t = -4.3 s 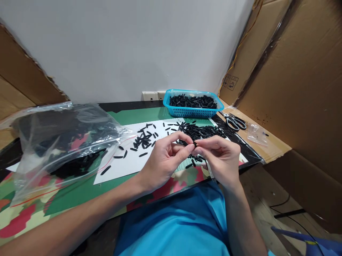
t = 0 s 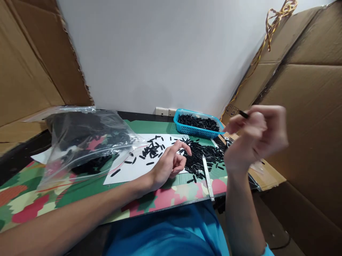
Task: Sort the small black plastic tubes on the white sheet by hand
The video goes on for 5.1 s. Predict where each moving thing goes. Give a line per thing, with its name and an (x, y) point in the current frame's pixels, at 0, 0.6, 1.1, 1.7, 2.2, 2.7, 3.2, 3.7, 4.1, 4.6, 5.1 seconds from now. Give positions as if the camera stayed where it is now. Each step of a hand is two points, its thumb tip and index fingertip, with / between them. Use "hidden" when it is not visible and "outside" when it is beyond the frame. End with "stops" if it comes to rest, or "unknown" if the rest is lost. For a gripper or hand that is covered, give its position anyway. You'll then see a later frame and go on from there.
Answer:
small black plastic tube: hidden hidden (174, 169) (195, 157) (196, 157) (194, 157) (193, 158) (193, 158) (197, 151) hidden hidden
left hand: (182, 140)/(190, 155) (175, 137)/(184, 146) (183, 142)/(190, 152) (195, 150)/(190, 160) (197, 153)/(192, 160) (196, 151)/(191, 162) (196, 152)/(188, 165) (195, 154)/(197, 165) (192, 152)/(192, 165) (184, 145)/(192, 152) (183, 138)/(194, 146)
right hand: (249, 112)/(237, 118) (172, 178)/(169, 175) (176, 170)/(171, 162) (193, 161)/(194, 154) (195, 161)/(194, 153) (194, 161)/(194, 154) (194, 162)/(194, 154) (193, 163)/(192, 154) (198, 159)/(197, 150) (196, 134)/(195, 130) (179, 171)/(178, 164)

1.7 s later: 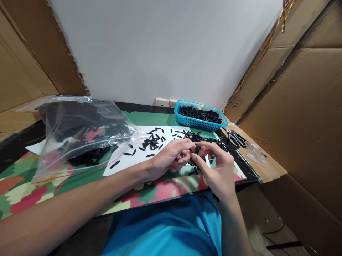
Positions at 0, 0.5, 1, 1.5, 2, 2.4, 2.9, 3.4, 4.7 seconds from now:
left hand: (196, 142)/(191, 152) (199, 145)/(193, 152) (197, 143)/(192, 154) (197, 144)/(188, 157) (197, 146)/(198, 157) (193, 144)/(193, 157) (184, 137)/(193, 144) (184, 129)/(195, 137) (203, 150)/(199, 155)
right hand: (194, 153)/(195, 146) (196, 153)/(195, 145) (195, 153)/(195, 146) (195, 154)/(195, 146) (194, 155)/(193, 146) (199, 151)/(199, 142) (198, 125)/(197, 121) (180, 163)/(179, 156) (198, 155)/(199, 148)

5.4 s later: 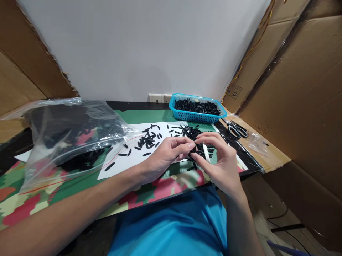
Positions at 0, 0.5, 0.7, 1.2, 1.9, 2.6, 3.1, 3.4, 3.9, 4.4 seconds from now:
small black plastic tube: hidden hidden hidden hidden hidden (182, 155) (193, 147) stops
left hand: (197, 145)/(195, 152) (196, 146)/(195, 153) (196, 146)/(196, 154) (187, 142)/(195, 151) (179, 134)/(191, 134) (185, 140)/(191, 142) (193, 142)/(197, 150) (196, 147)/(199, 154) (196, 146)/(196, 152) (196, 147)/(197, 156)

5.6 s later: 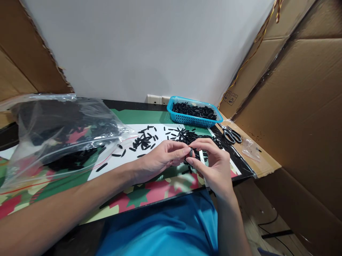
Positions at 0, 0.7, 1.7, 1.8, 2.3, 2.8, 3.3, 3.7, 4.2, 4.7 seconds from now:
left hand: (193, 150)/(192, 160) (193, 149)/(188, 156) (168, 128)/(181, 134) (168, 127)/(181, 133) (172, 128)/(185, 134) (192, 152)/(197, 158) (191, 152)/(195, 159) (191, 152)/(193, 159) (191, 149)/(188, 157) (192, 147)/(192, 159)
right hand: (187, 157)/(190, 147) (187, 157)/(189, 148) (179, 153)/(174, 142) (173, 162)/(166, 154) (177, 159)/(170, 155) (189, 158)/(191, 148) (189, 158)/(190, 150) (189, 157)/(190, 150) (191, 157)/(192, 152) (192, 157)/(192, 151)

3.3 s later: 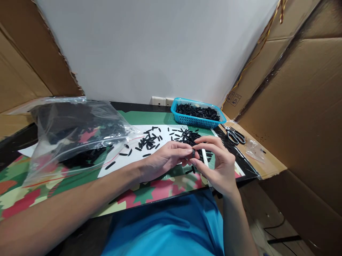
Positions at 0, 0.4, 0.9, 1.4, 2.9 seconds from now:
left hand: (194, 151)/(198, 158) (195, 152)/(196, 158) (194, 148)/(192, 157) (195, 146)/(195, 158) (195, 152)/(195, 163)

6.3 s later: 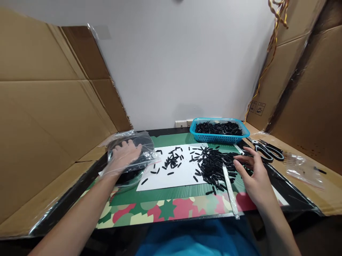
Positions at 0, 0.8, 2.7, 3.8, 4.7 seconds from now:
handful of black plastic tubes: hidden hidden (130, 170) (197, 173) (190, 177)
left hand: (142, 143)/(130, 143) (146, 154)/(140, 149) (141, 155)/(138, 167) (209, 151)/(204, 166) (204, 157)/(201, 172)
right hand: (235, 158)/(242, 147) (235, 161)/(233, 160) (240, 163)/(233, 167) (212, 162)/(208, 165) (208, 163)/(208, 165)

